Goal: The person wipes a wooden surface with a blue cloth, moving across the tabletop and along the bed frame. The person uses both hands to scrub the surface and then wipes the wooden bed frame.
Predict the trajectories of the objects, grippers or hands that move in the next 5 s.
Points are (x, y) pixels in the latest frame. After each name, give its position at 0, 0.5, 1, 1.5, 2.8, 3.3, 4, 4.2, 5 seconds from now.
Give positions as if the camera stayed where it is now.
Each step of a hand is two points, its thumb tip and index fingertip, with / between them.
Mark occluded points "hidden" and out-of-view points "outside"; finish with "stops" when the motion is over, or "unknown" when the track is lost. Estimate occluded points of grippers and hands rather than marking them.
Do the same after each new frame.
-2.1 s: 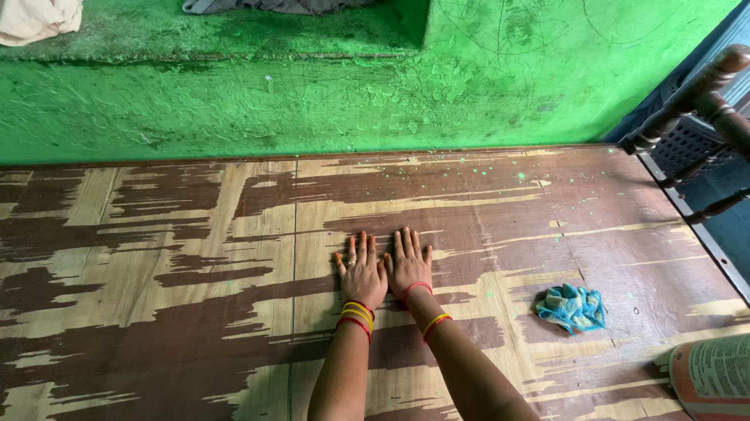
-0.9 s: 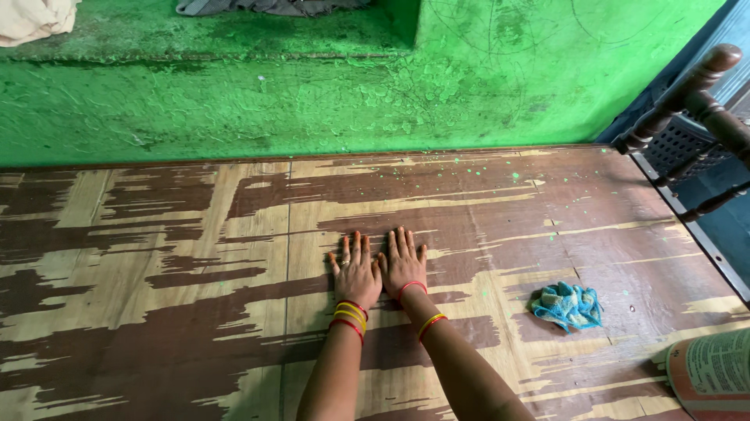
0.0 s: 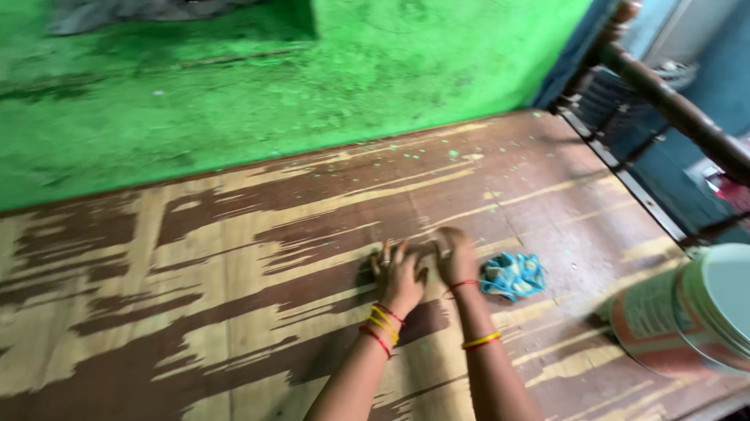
blue patterned cloth: (512, 276) (484, 279) (387, 258) (377, 222) (351, 193) (347, 190) (300, 205) (324, 206) (315, 188)
left hand: (425, 272)/(419, 256) (479, 282)/(470, 270) (336, 244)/(328, 236) (327, 257)/(305, 237) (308, 244)/(291, 223) (301, 243)/(283, 222) (301, 247)/(280, 226) (301, 245)/(279, 223) (298, 240)/(275, 217)
right hand: (436, 241)/(441, 231) (496, 265)/(498, 267) (453, 219)/(452, 220) (354, 233)/(377, 217) (345, 206)/(345, 185) (350, 202)/(345, 185) (320, 218)/(311, 212) (375, 187)/(370, 181) (305, 192)/(315, 168)

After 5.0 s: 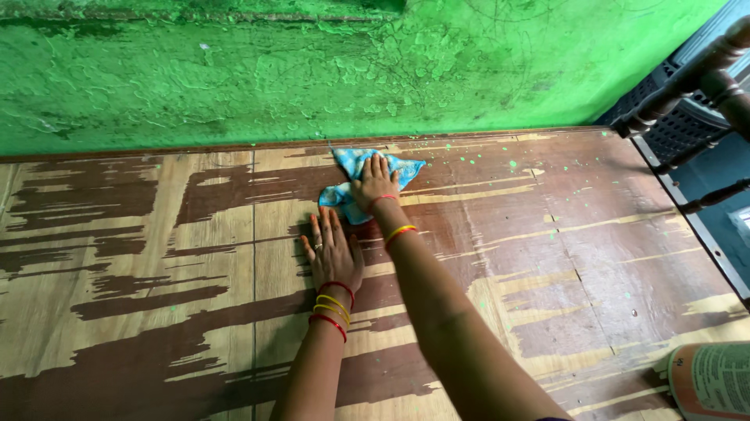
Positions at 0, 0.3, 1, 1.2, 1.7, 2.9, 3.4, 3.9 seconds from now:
blue patterned cloth: (366, 179) (351, 175) (343, 174) (385, 189) (429, 203) (418, 176) (408, 165) (446, 168)
left hand: (353, 237)/(330, 209) (351, 234)/(331, 208) (351, 236)/(331, 205) (356, 234)/(338, 205) (410, 239)/(394, 210) (408, 234)/(385, 207) (407, 233)/(386, 206) (424, 232)/(404, 204)
right hand: (355, 182)/(368, 157) (336, 181)/(343, 155) (336, 185)/(337, 159) (369, 199)/(376, 173) (402, 221)/(410, 194) (398, 183)/(408, 162) (380, 175)/(385, 156) (427, 162)/(442, 145)

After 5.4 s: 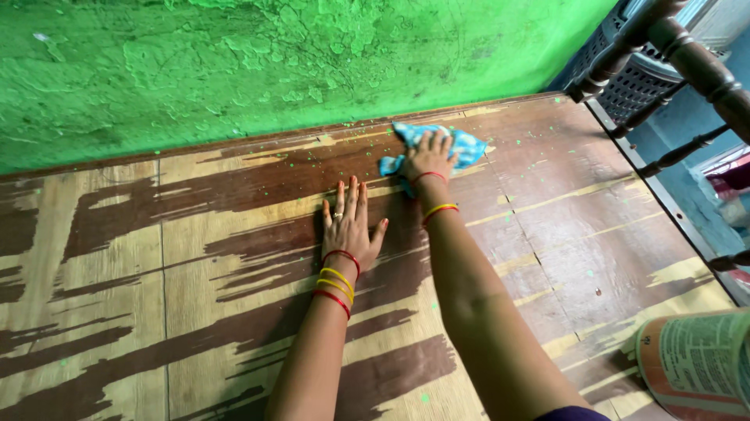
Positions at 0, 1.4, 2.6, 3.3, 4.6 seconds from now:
blue patterned cloth: (434, 152) (295, 233) (228, 279) outside outside
left hand: (385, 222)/(362, 181) (259, 277)/(230, 257) (179, 315)/(137, 296) outside outside
right hand: (412, 148)/(429, 130) (278, 253)/(275, 220) (198, 315)/(185, 279) outside outside

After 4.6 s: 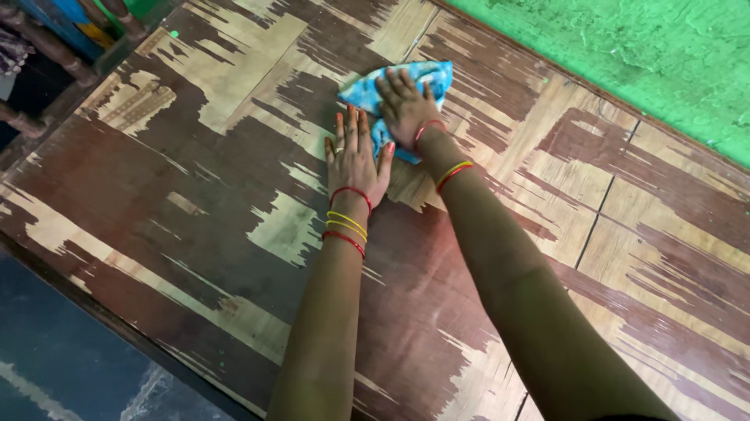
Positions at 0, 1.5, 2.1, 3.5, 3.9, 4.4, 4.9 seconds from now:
blue patterned cloth: (397, 101) (356, 103) (372, 130) (486, 91) (474, 80) (451, 115) (476, 198)
left hand: (390, 144)/(359, 110) (355, 125)/(310, 105) (356, 128)/(308, 107) (469, 162)/(429, 120) (465, 159)/(428, 120) (471, 157)/(418, 114) (468, 162)/(418, 116)
right hand: (382, 107)/(383, 78) (332, 129)/(327, 99) (350, 163)/(340, 127) (457, 84)/(476, 55) (444, 76)/(460, 48) (416, 139)/(418, 104) (451, 240)/(445, 194)

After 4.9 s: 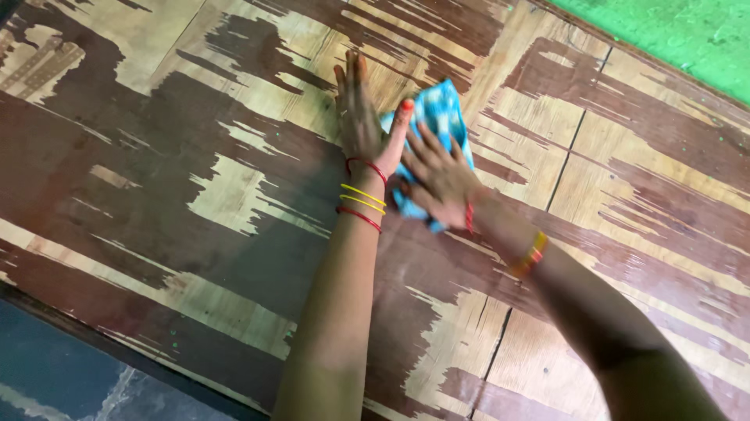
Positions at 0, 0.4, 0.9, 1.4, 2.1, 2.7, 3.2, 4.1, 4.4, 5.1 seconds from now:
blue patterned cloth: (429, 145) (423, 161) (465, 152) (416, 167) (407, 135) (383, 172) (416, 142) (390, 75) (395, 48) (458, 45)
left hand: (413, 104)/(357, 55) (421, 107)/(369, 57) (426, 113)/(374, 65) (406, 104)/(357, 62) (402, 102)/(353, 70) (314, 124)/(298, 96) (333, 115)/(306, 98) (370, 89)/(332, 67) (415, 70)/(375, 50) (454, 52)/(423, 15)
right hand: (405, 193)/(396, 143) (396, 205)/(385, 165) (439, 173)/(448, 130) (388, 195)/(376, 159) (369, 163)/(366, 112) (352, 177)/(349, 136) (403, 153)/(406, 108) (361, 74)/(370, 33) (372, 55)/(379, 22) unknown

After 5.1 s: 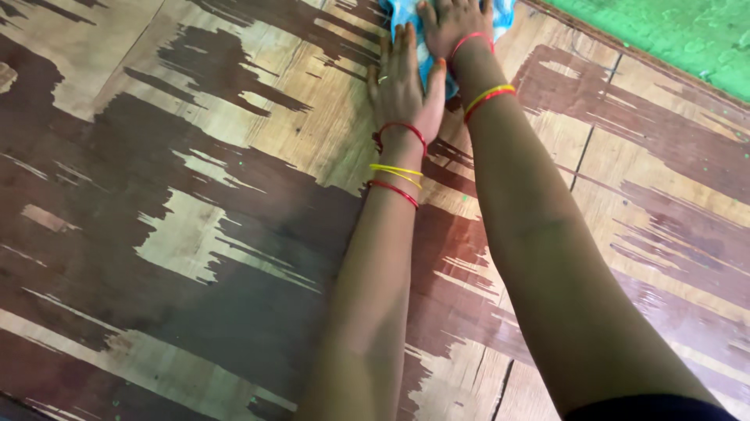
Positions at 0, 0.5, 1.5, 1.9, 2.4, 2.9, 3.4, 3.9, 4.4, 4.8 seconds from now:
blue patterned cloth: (447, 54) (493, 52) (566, 85) (609, 133) (729, 228) (735, 222) (730, 200) outside outside outside
left hand: (444, 64)/(408, 23) (469, 77)/(430, 30) (557, 135)/(559, 85) (574, 150)/(571, 93) (646, 241)/(639, 185) (694, 257)/(669, 190) (743, 227)/(696, 175) outside outside outside

